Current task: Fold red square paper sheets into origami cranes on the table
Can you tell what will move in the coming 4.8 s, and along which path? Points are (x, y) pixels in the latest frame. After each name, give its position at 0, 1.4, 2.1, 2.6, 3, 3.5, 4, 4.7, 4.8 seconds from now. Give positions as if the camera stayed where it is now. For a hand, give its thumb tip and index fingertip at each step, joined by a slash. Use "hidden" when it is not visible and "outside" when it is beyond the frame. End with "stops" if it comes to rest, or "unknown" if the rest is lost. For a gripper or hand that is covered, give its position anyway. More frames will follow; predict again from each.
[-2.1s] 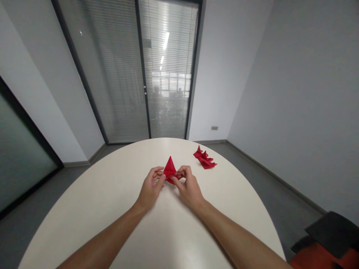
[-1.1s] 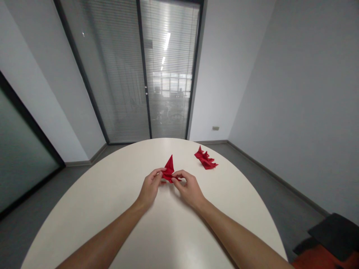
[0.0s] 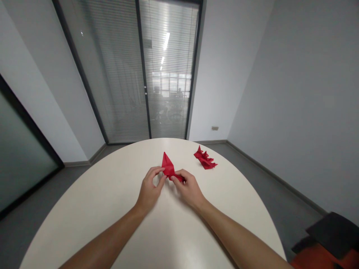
red origami crane paper: (169, 169) (171, 171) (169, 174) (169, 173) (170, 173) (168, 174) (169, 174) (171, 179) (171, 179)
left hand: (164, 176)/(166, 170) (172, 190)/(174, 179) (164, 174)/(161, 168) (166, 174)/(164, 177) (167, 176)/(166, 178) (166, 175)/(169, 175) (168, 177)/(169, 177) stops
right hand: (172, 177)/(170, 177) (175, 176)/(173, 174) (173, 176)/(172, 175) (169, 185)/(168, 167) (170, 182)/(168, 175) (172, 177)/(166, 179) (173, 177)/(172, 175) (177, 176)/(175, 172) (178, 175)/(175, 173)

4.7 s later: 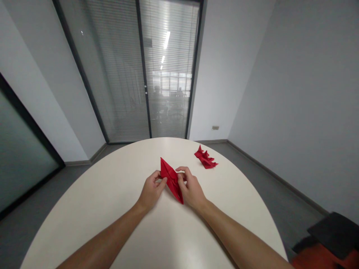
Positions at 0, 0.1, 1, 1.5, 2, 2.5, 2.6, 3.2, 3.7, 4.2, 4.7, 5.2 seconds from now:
left hand: (168, 177)/(168, 178) (168, 177)/(168, 179) (162, 171)/(165, 173) (166, 174)/(161, 166) (166, 174)/(165, 171) (166, 175)/(167, 172) (167, 175)/(167, 171) (167, 177)/(171, 177) (164, 174)/(166, 172) (169, 177)/(170, 172) (166, 174)/(167, 171) (160, 169)/(162, 165)
right hand: (178, 176)/(175, 172) (179, 175)/(175, 173) (182, 172)/(180, 171) (186, 172)/(184, 167) (186, 177)/(179, 175) (185, 171)/(178, 168) (179, 178)/(175, 167) (181, 177)/(181, 174) (184, 171)/(187, 174) (176, 177)/(181, 176) (177, 175)/(178, 172) (184, 171)/(183, 166)

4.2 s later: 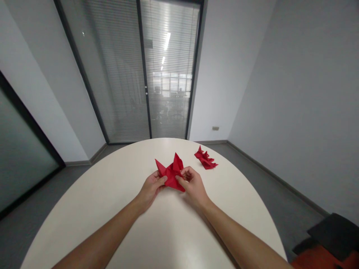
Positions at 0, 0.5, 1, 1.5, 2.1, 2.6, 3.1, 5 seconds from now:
red origami crane paper: (172, 175) (173, 175) (173, 172) (174, 174) (171, 181) (169, 182) (170, 192) (135, 172)
left hand: (169, 176)/(170, 172) (165, 174)/(167, 170) (159, 169)/(162, 164) (146, 162)/(154, 161) (154, 166)/(156, 164) (157, 169)/(156, 171) (167, 186)/(168, 172) (127, 165)/(127, 168)
right hand: (176, 176)/(180, 176) (177, 175)/(178, 172) (184, 171)/(183, 165) (187, 170)/(186, 164) (186, 167)/(185, 167) (187, 169)/(187, 164) (163, 205)/(164, 182) unknown

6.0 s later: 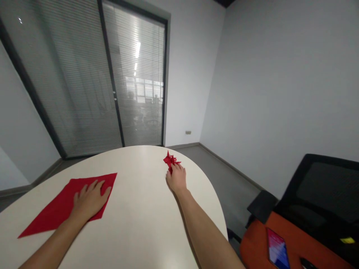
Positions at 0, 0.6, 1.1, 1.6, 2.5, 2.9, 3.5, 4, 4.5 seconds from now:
red origami crane paper: (173, 165) (130, 182) (131, 179) (132, 183) (131, 179) (133, 180) (132, 177) (131, 177) (125, 175)
right hand: (169, 172)/(169, 166) (131, 184)/(124, 175) (125, 181)/(133, 164) (126, 181)/(128, 180) (127, 179)/(129, 176) (130, 180)/(131, 177) (139, 167)/(142, 170) (138, 167)/(141, 171) (134, 174)/(136, 175)

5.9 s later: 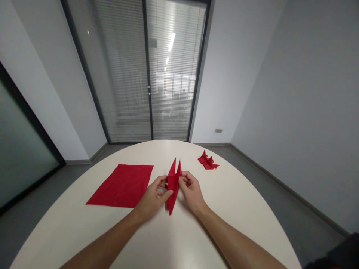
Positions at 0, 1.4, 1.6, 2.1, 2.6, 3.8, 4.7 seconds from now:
red origami crane paper: (173, 184) (168, 180) (166, 178) (168, 181) (168, 184) (174, 179) (177, 179)
left hand: (172, 189)/(172, 180) (173, 186)/(172, 182) (174, 185)/(170, 182) (173, 187)/(169, 187) (174, 191)/(173, 184) (173, 189)/(169, 191) (171, 189)/(169, 188)
right hand: (177, 177)/(176, 178) (174, 180)/(172, 174) (171, 183)/(169, 180) (170, 184)/(172, 188) (168, 186)/(172, 187) (175, 180)/(175, 184) (174, 181)/(176, 176)

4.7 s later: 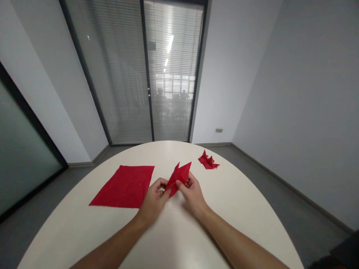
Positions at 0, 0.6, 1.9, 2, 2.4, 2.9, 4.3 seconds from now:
red origami crane paper: (178, 179) (175, 182) (173, 177) (173, 177) (170, 180) (177, 207) (182, 207)
left hand: (173, 188)/(171, 187) (172, 186)/(170, 182) (162, 176)/(161, 174) (160, 175)/(159, 174) (154, 172)/(153, 178) (166, 180)/(166, 183) (167, 192)/(163, 194)
right hand: (175, 180)/(178, 176) (175, 180)/(175, 175) (192, 170)/(188, 167) unknown

